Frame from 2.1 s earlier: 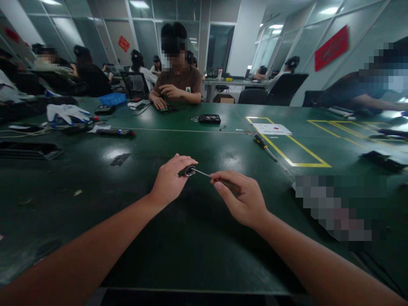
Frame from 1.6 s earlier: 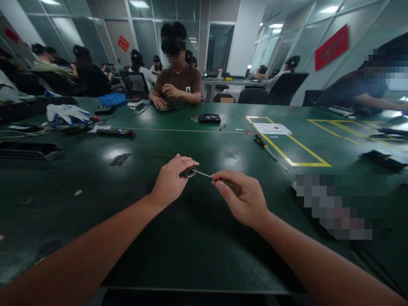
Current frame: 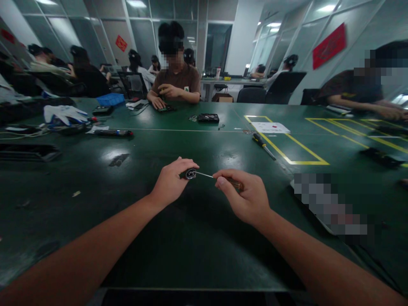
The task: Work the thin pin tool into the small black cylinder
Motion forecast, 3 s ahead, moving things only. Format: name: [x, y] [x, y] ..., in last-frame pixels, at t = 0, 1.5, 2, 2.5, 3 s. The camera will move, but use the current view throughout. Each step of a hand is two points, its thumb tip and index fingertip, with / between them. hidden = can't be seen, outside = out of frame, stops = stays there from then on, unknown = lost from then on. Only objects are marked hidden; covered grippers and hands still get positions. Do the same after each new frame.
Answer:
small black cylinder with silver rim: [189, 174] [185, 168] [185, 174] [184, 173] [176, 164]
left hand: [193, 173]/[199, 168] [188, 171]/[192, 162] [191, 177]/[186, 173] [191, 175]/[185, 175] [187, 162]/[185, 160]

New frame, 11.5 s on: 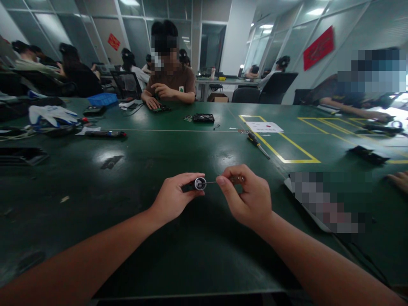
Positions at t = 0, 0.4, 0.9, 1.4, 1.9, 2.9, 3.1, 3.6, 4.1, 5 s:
small black cylinder with silver rim: [198, 184] [192, 177] [189, 174] [190, 174] [191, 175] [191, 175] [192, 175] [193, 177] [194, 177] [196, 180]
thin pin tool with amber handle: [226, 180] [216, 184] [219, 171] [220, 168] [221, 177] [224, 174] [225, 172] [225, 179] [222, 174] [221, 168]
left hand: [204, 193]/[206, 176] [197, 184]/[197, 169] [196, 183]/[195, 166] [196, 182]/[194, 164] [197, 183]/[195, 165] [197, 184]/[195, 167] [197, 183]/[198, 167] [198, 185]/[198, 169] [199, 185]/[198, 166] [200, 190]/[197, 175]
right hand: [219, 178]/[222, 182] [208, 188]/[204, 186] [218, 165]/[213, 168] [225, 161]/[221, 164] [217, 177]/[214, 178] [222, 171]/[219, 174] [226, 167]/[222, 170] [221, 177]/[219, 180] [216, 174]/[220, 169] [223, 158]/[221, 165]

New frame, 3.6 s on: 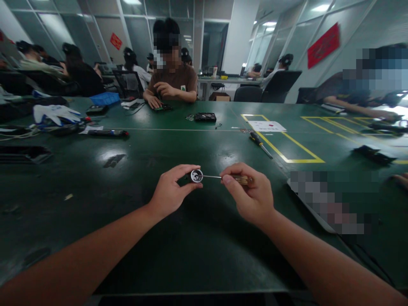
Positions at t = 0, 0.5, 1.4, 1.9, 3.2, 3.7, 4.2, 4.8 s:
thin pin tool with amber handle: [228, 178] [225, 173] [224, 167] [225, 170] [219, 180] [220, 180] [221, 173] [220, 168]
left hand: [201, 184]/[201, 168] [201, 184]/[201, 165] [202, 189]/[200, 174] [202, 188]/[199, 174] [195, 181]/[195, 167] stops
right hand: [224, 176]/[222, 179] [219, 173]/[223, 168] [225, 157]/[224, 164] [225, 166]/[223, 169] [215, 182]/[212, 179] [210, 178]/[214, 181] [216, 170]/[221, 171] [223, 159]/[218, 165]

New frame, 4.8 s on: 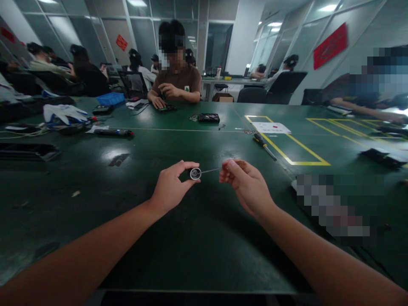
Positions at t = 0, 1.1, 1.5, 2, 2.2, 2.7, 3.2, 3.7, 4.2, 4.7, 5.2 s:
thin pin tool with amber handle: [224, 168] [221, 178] [222, 179] [223, 170] [223, 168] [224, 173] [224, 169] [225, 175] [226, 170] [225, 178] [225, 170]
right hand: [228, 160]/[223, 166] [218, 180]/[214, 176] [215, 179]/[216, 175] [224, 166]/[223, 168] [226, 161]/[223, 167] [223, 172]/[220, 172] [231, 161]/[226, 167] [222, 173]/[220, 174] [229, 162]/[226, 168] [219, 178]/[218, 177] [229, 158]/[224, 169]

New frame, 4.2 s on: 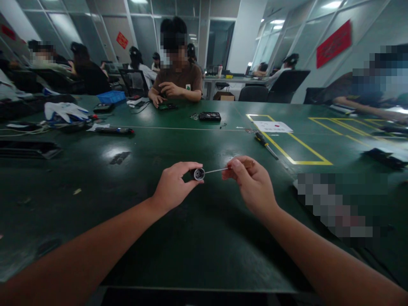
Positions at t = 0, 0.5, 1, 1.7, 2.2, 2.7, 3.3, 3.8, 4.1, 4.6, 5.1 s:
thin pin tool with amber handle: [228, 168] [228, 176] [227, 168] [227, 174] [230, 168] [229, 173] [226, 175] [224, 176] [224, 177] [221, 180] [219, 181]
right hand: [231, 160]/[228, 166] [221, 176]/[220, 175] [231, 156]/[226, 167] [222, 172]/[221, 174] [229, 161]/[227, 166] [223, 168]/[222, 171] [221, 176]/[218, 176] [219, 177]/[217, 176] [218, 179]/[215, 179] [215, 182]/[211, 179] [212, 185]/[207, 182]

